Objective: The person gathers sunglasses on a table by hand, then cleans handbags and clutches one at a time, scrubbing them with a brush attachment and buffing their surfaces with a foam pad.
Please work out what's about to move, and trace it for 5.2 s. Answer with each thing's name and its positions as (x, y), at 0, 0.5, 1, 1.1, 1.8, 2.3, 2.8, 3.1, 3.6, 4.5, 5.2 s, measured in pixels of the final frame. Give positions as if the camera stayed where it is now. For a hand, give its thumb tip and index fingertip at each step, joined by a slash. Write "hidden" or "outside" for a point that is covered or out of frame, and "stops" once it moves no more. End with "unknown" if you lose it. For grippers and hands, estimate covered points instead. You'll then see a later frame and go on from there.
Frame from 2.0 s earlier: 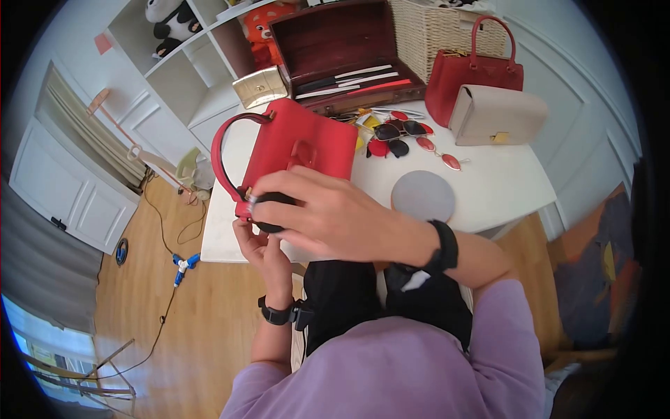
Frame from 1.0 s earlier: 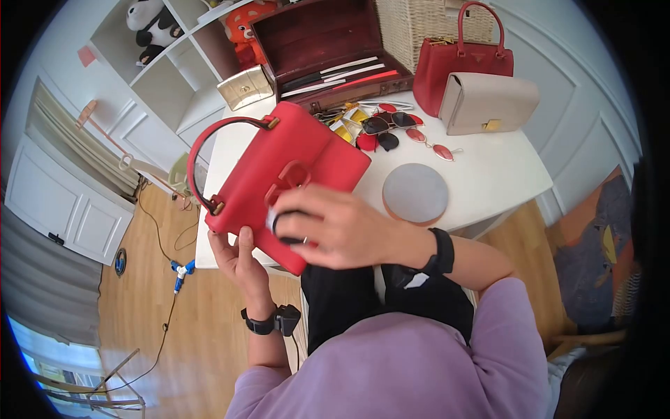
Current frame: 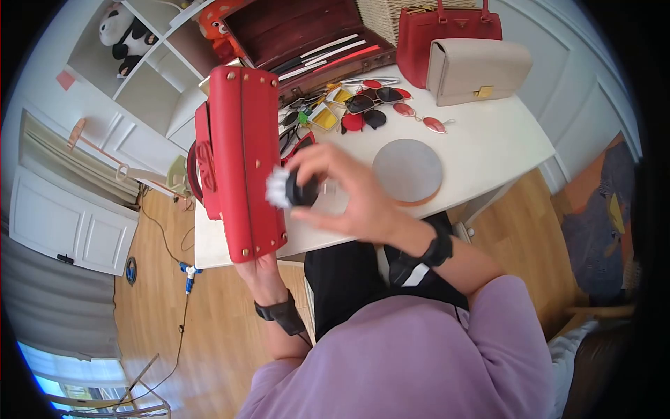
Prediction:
red top-handle handbag with V logo: (241, 162) (229, 170) (235, 191) (250, 193) (320, 156) (321, 153) (310, 165) (312, 164) (301, 147) (321, 153) (320, 148)
small black brush attachment with white bristles: (291, 188) (302, 211) (324, 127) (323, 124) hidden hidden hidden hidden hidden hidden hidden
round orange and gray foam pad: (407, 172) (407, 172) (407, 172) (407, 172) (391, 171) (360, 123) (297, 136) (303, 139) (302, 203) (376, 212) (325, 227)
left hand: (217, 226)/(229, 203) (212, 230)/(216, 215) (213, 251)/(191, 238) (216, 249)/(195, 234) (287, 189)/(260, 169) (295, 182)/(261, 160) (295, 185)/(257, 161) (297, 189)/(263, 163) (269, 194)/(262, 161) (290, 186)/(270, 164) (287, 186)/(267, 164)
right hand: (302, 213)/(307, 182) (306, 229)/(306, 204) (339, 145)/(332, 108) (362, 156)/(357, 110) (394, 188)/(401, 152) (393, 153)/(377, 130) (346, 149)/(300, 136) (355, 152)/(303, 140) (338, 227)/(295, 219) (412, 213)/(371, 205) (361, 237)/(325, 233)

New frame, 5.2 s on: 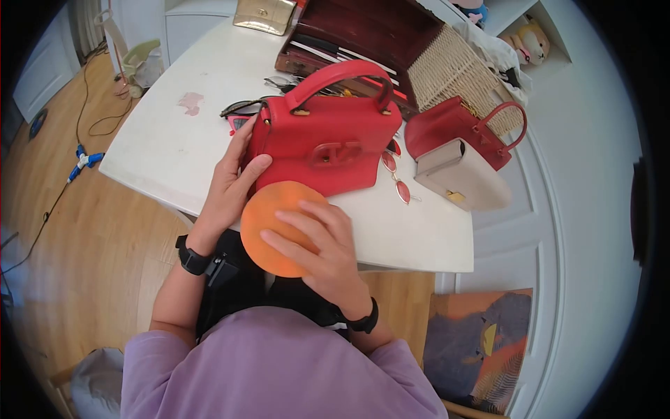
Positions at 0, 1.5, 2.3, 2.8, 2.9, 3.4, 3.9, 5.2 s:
red top-handle handbag with V logo: (322, 147) (321, 154) (325, 158) (323, 155) (321, 148) (318, 140) (304, 160) (240, 92)
round orange and gray foam pad: (288, 228) (391, 79) (392, 206) (381, 195) (357, 222) (316, 227) (445, 179) (257, 269)
left hand: (266, 156)/(257, 118) (284, 186)/(266, 127) (278, 184)/(264, 130) (277, 179)/(259, 127) (277, 179)/(256, 126) (273, 170)/(255, 123) (242, 149)/(252, 131) (198, 154)/(228, 146)
right hand: (305, 253)/(281, 233) (402, 115)/(388, 68) (409, 213)/(414, 173) (384, 225)/(385, 187) (374, 247)/(362, 213) (324, 253)/(315, 219) (431, 190)/(448, 173) (267, 275)/(257, 259)

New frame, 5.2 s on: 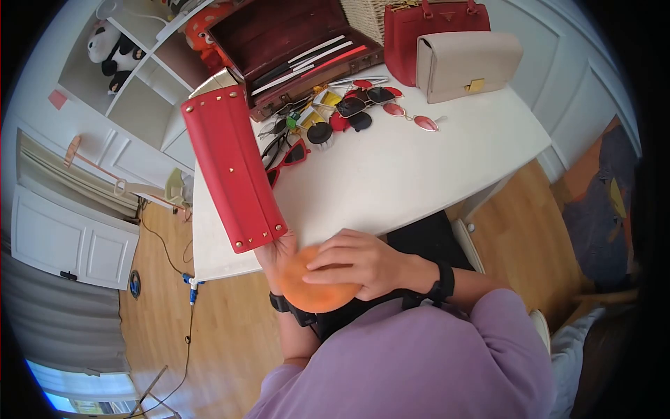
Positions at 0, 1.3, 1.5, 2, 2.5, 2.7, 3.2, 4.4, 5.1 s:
red top-handle handbag with V logo: (234, 168) (339, 226) (351, 230) (351, 234) (350, 218) (346, 212) (332, 221) (337, 206) (330, 195)
round orange and gray foam pad: (319, 279) (378, 207) (364, 176) (326, 182) (424, 156) (409, 147) (246, 219) (293, 172) (356, 144)
left hand: (244, 226)/(258, 206) (296, 240)/(289, 225) (301, 235)/(285, 230) (294, 228)/(263, 222) (287, 218)/(271, 225) (292, 223)/(271, 219) (297, 228)/(227, 201) (290, 222)/(278, 199) (288, 220)/(277, 202)
right hand: (336, 278)/(309, 272) (418, 235)/(382, 200) (387, 199)/(355, 178) (363, 191)/(313, 185) (437, 165)/(426, 129) (439, 157)/(407, 113) (272, 217)/(248, 235) (318, 179)/(282, 164) (399, 187)/(351, 130)

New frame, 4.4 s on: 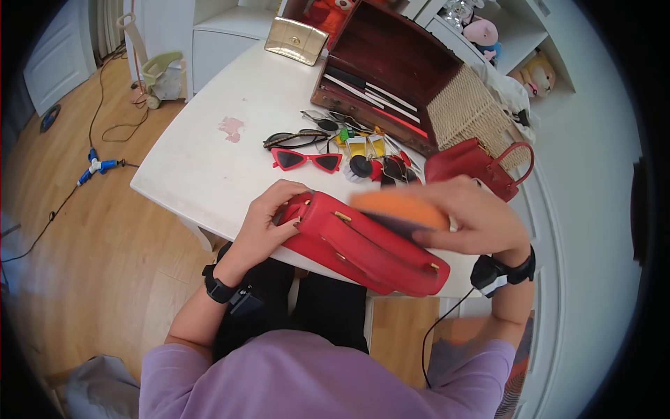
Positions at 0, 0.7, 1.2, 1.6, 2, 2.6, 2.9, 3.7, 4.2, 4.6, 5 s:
red top-handle handbag with V logo: (358, 245) (359, 233) (357, 203) (361, 196) (359, 206) stops
round orange and gray foam pad: (400, 214) (456, 241) (377, 252) (361, 220) (353, 277) (437, 255) (367, 265) (332, 281) (381, 252) (395, 253) (363, 264)
left hand: (300, 223)/(308, 194) (301, 220)/(306, 197) (317, 219)/(305, 184) (324, 226)/(302, 179) (328, 228)/(306, 183) (329, 228)/(307, 182) (324, 223)/(301, 179) (325, 226)/(306, 181) stops
right hand: (421, 241)/(391, 196) (456, 283)/(466, 234) (370, 275)/(360, 265) (354, 251)/(341, 229) (348, 292)/(346, 275) (425, 258)/(434, 251) (360, 279)/(376, 254) (334, 292)/(343, 267) (372, 274)/(388, 251) (393, 259)/(405, 244) (349, 280)/(368, 259)

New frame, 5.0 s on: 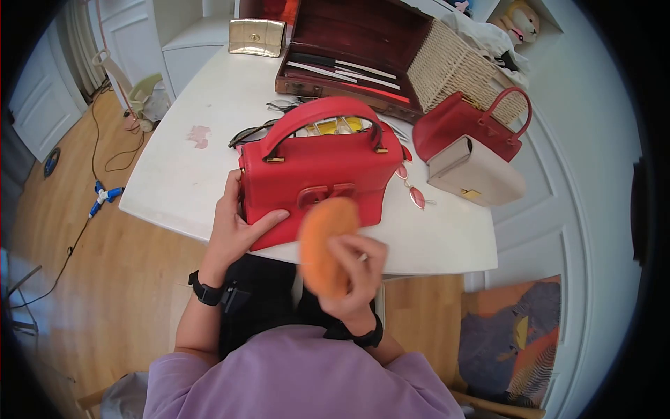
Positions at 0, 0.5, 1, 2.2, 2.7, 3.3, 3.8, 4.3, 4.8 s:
round orange and gray foam pad: (329, 248) (427, 218) (326, 245) (327, 255) (430, 219) (373, 230) (339, 185) (357, 202) (323, 231)
right hand: (319, 267)/(330, 243) (408, 227)/(422, 214) (331, 254)/(339, 230) (327, 271)/(329, 250) (408, 228)/(424, 217) (369, 237)/(381, 215) (350, 203)/(341, 161) (367, 231)/(350, 179) (318, 259)/(298, 219)

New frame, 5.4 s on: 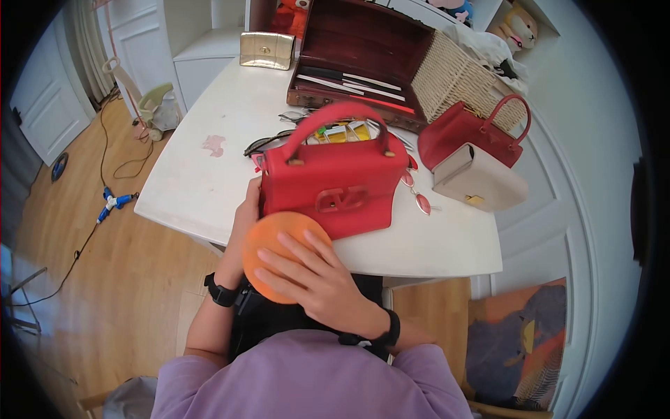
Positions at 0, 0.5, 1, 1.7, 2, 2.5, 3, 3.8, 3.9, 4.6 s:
red top-handle handbag with V logo: (332, 189) (335, 191) (331, 183) (323, 184) (328, 192) (332, 227) (336, 239) (341, 240) (344, 245) (304, 153)
round orange and gray foam pad: (288, 257) (365, 240) (308, 255) (352, 260) (436, 184) (458, 230) (361, 278) (398, 270) (421, 222) (371, 221)
left hand: (290, 214)/(273, 180) (309, 223)/(280, 180) (305, 219)/(275, 179) (303, 217)/(273, 177) (301, 223)/(277, 176) (295, 237)/(284, 206) (304, 249)/(306, 241) (302, 248)/(306, 239) (302, 247)/(307, 239) (279, 209)/(296, 195)
right hand: (300, 288)/(270, 269) (371, 265)/(352, 246) (321, 278)/(298, 264) (363, 273)/(353, 251) (422, 207)/(444, 177) (438, 251)/(462, 219) (386, 293)/(363, 288) (418, 278)/(396, 274) (425, 254)/(413, 231) (365, 243)/(376, 203)

